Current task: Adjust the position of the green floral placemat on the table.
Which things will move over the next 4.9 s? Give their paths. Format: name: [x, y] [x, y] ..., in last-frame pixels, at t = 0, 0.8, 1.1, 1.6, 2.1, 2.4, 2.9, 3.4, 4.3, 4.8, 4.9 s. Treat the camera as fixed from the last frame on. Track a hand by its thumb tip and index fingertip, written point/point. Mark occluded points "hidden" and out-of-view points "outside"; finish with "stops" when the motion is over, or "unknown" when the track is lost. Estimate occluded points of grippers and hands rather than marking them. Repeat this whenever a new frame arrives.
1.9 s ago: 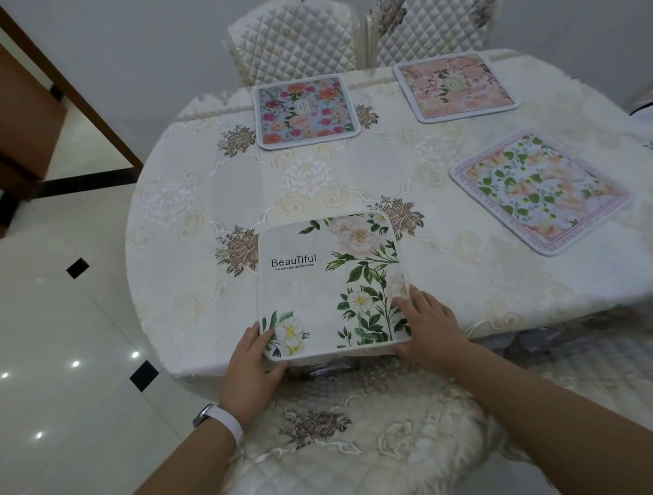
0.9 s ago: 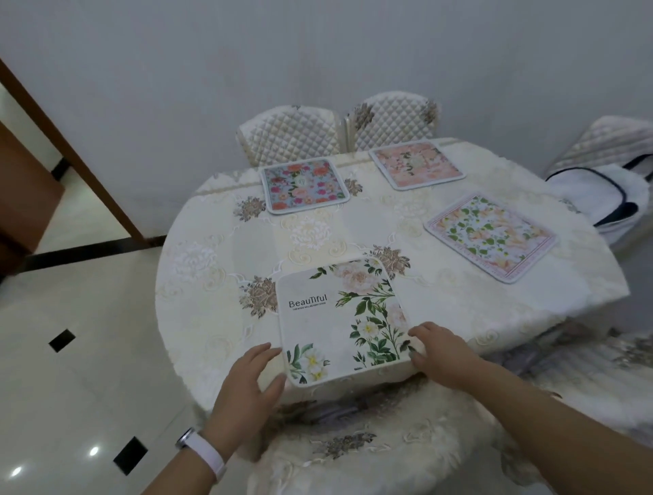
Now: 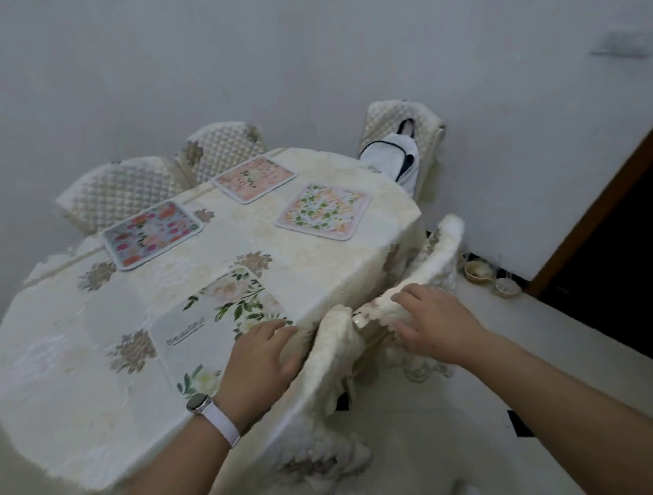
left hand: [295, 353]/[294, 338] [488, 274]/[475, 259] [485, 237]/[471, 227] [453, 187]/[442, 189] [424, 182]/[411, 187] [428, 169]/[415, 173] [426, 172]/[413, 174] [402, 188]/[389, 196] [368, 212]/[354, 225] [360, 209]/[351, 217] [359, 210]/[352, 216]
right hand: [393, 319]/[392, 298] [585, 247]/[571, 232] [563, 217]/[550, 207] [505, 168]/[497, 164] [461, 161]/[452, 158] [458, 141]/[447, 143] [443, 138]/[430, 141] [407, 145]/[394, 148] [344, 174]/[333, 179] [312, 187]/[299, 188] [312, 188]/[299, 190]

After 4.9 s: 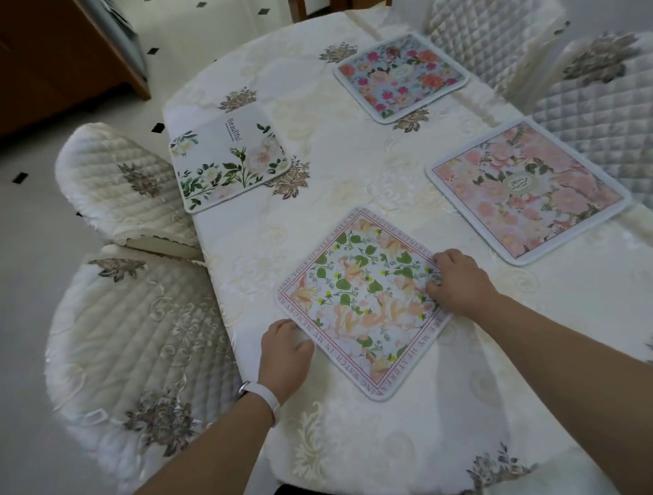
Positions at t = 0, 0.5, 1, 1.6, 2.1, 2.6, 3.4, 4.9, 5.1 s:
green and peach floral placemat with pink lettered border: [367, 298] [363, 298] [339, 299] [289, 302] [292, 300] [290, 300] [293, 305] stops
left hand: [306, 342]/[307, 327] [311, 331]/[289, 310] [280, 322]/[274, 300] [224, 331]/[223, 308] [225, 330]/[232, 315] [264, 378]/[245, 358] [277, 393]/[248, 352] [274, 402]/[248, 365] [274, 403]/[248, 363]
right hand: [428, 281]/[436, 258] [431, 279]/[438, 261] [412, 292]/[410, 278] [355, 294]/[352, 268] [359, 294]/[356, 267] [359, 320]/[364, 292] [367, 339]/[367, 301] [364, 353]/[370, 320] [367, 357]/[373, 322]

